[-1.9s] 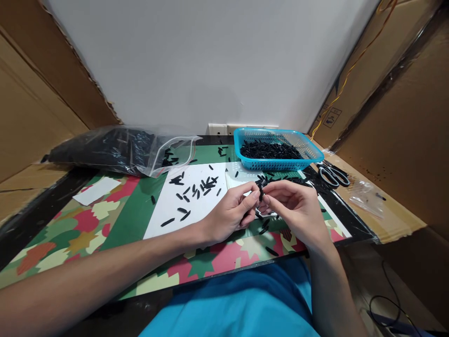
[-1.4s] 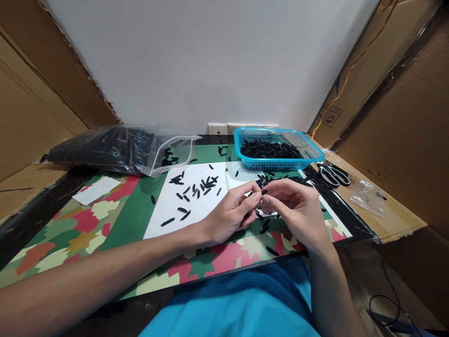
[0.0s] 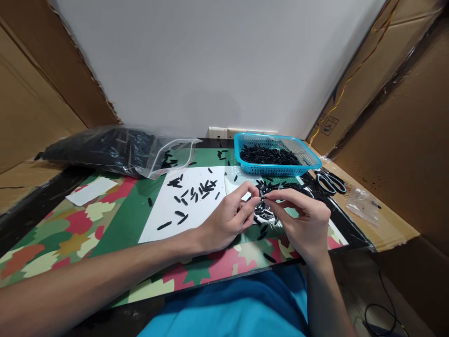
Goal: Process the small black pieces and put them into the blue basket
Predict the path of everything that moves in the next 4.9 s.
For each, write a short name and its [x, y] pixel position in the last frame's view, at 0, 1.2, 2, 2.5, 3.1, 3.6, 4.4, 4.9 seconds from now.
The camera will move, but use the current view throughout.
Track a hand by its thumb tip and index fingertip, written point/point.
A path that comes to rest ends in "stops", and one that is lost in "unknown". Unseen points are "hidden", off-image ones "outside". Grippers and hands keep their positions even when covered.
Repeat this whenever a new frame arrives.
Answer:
small black piece: [262, 198] [263, 197] [264, 203] [265, 206] [267, 211] [265, 205] [270, 204] hidden
left hand: [263, 200]/[257, 205] [263, 198]/[257, 204] [264, 205]/[260, 212] [261, 210]/[261, 214] [261, 211]/[265, 217] [258, 205]/[258, 208] [265, 208]/[258, 214] [254, 191]/[255, 209]
right hand: [269, 200]/[265, 200] [272, 201]/[267, 199] [274, 203]/[266, 209] [273, 205]/[270, 212] [269, 213]/[272, 218] [273, 205]/[274, 208] [282, 205]/[275, 205] [287, 171]/[285, 165]

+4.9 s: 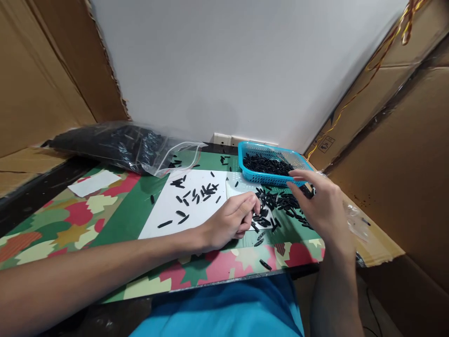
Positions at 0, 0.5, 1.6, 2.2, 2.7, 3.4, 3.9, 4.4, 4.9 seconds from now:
small black piece: hidden hidden [258, 205] [260, 201] [284, 197] [281, 199] [279, 202] [264, 209] [260, 209]
left hand: [258, 197]/[256, 215] [246, 184]/[258, 196] [265, 199]/[254, 210] [266, 204]/[257, 213] [274, 228]/[263, 226] [251, 244]/[252, 245] [255, 245]/[252, 241] [253, 205]/[243, 219] [260, 205]/[254, 216]
right hand: [288, 182]/[286, 176] [242, 225]/[234, 222] [263, 211]/[259, 208] [264, 205]/[263, 203] [286, 197]/[286, 196] [283, 199]/[282, 198] [281, 205]/[282, 201] [268, 210]/[266, 210] [264, 209]/[262, 213]

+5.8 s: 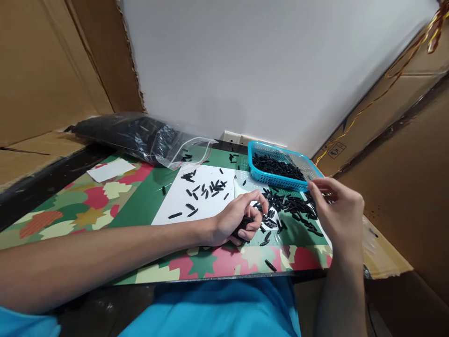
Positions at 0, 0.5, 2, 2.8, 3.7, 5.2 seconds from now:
handful of small black pieces: [244, 225] hidden [252, 228] [251, 227] [251, 227] [255, 226]
left hand: [265, 193]/[265, 213] [277, 203]/[274, 219] [276, 206]/[267, 219] [275, 204]/[264, 216] [274, 203]/[264, 217] [275, 202]/[263, 221]
right hand: [309, 184]/[308, 187] [256, 232]/[251, 238] [282, 216]/[282, 208] [280, 210]/[276, 213] [280, 210]/[277, 210] [284, 211]/[283, 213]

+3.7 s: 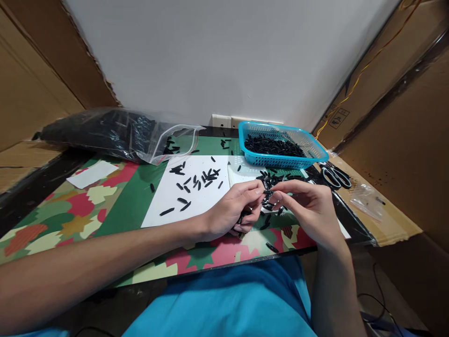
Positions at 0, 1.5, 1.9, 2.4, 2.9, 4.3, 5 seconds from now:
handful of small black pieces: [244, 215] [247, 214] [244, 217] [241, 225] [245, 217] stops
left hand: [266, 187]/[257, 203] [266, 186]/[256, 207] [260, 177]/[264, 198] [259, 175]/[270, 197] [265, 181]/[265, 201] [266, 187]/[257, 205] [268, 188]/[257, 203]
right hand: [274, 193]/[271, 194] [278, 194]/[277, 196] [270, 196]/[266, 196] [242, 224]/[246, 228] [274, 197]/[269, 199] [276, 195]/[272, 197] [276, 197]/[274, 196]

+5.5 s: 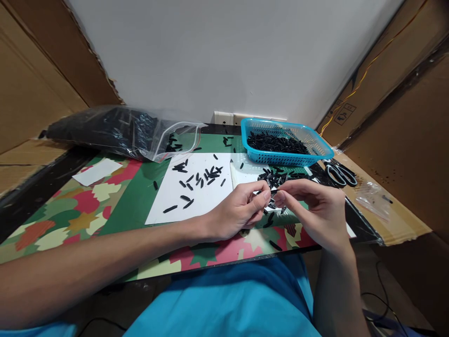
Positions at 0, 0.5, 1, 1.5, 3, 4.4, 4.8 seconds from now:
small black piece: [274, 192] [273, 196] [273, 193] [273, 193] [273, 192] [271, 191] [267, 185]
left hand: [275, 193]/[264, 206] [276, 195]/[267, 213] [273, 190]/[263, 208] [272, 188]/[262, 208] [273, 187]/[258, 207] [275, 185]/[258, 208] [270, 179]/[255, 202]
right hand: [279, 194]/[277, 196] [277, 195]/[277, 199] [276, 194]/[277, 199] [277, 195]/[277, 198] [278, 190]/[276, 199] [276, 190]/[274, 198] [274, 184]/[270, 194]

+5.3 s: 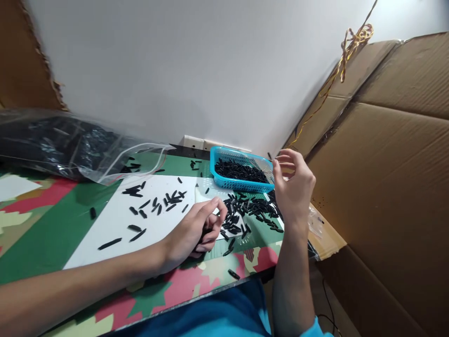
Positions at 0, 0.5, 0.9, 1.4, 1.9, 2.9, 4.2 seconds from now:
small black piece: hidden hidden hidden [217, 235] [234, 220] stops
handful of small black pieces: [204, 233] [205, 244] [210, 239] [209, 243] [211, 243] stops
left hand: [224, 197]/[223, 219] [224, 195]/[231, 218] [228, 198]/[232, 219] [228, 200]/[230, 221] [236, 214]/[225, 230] [235, 215]/[228, 226] [237, 216]/[233, 221]
right hand: [276, 163]/[275, 159] [213, 238]/[209, 243] [207, 246]/[208, 254] [226, 236]/[221, 242] [241, 224]/[238, 224] [241, 221]/[241, 221] [246, 216]/[242, 212]

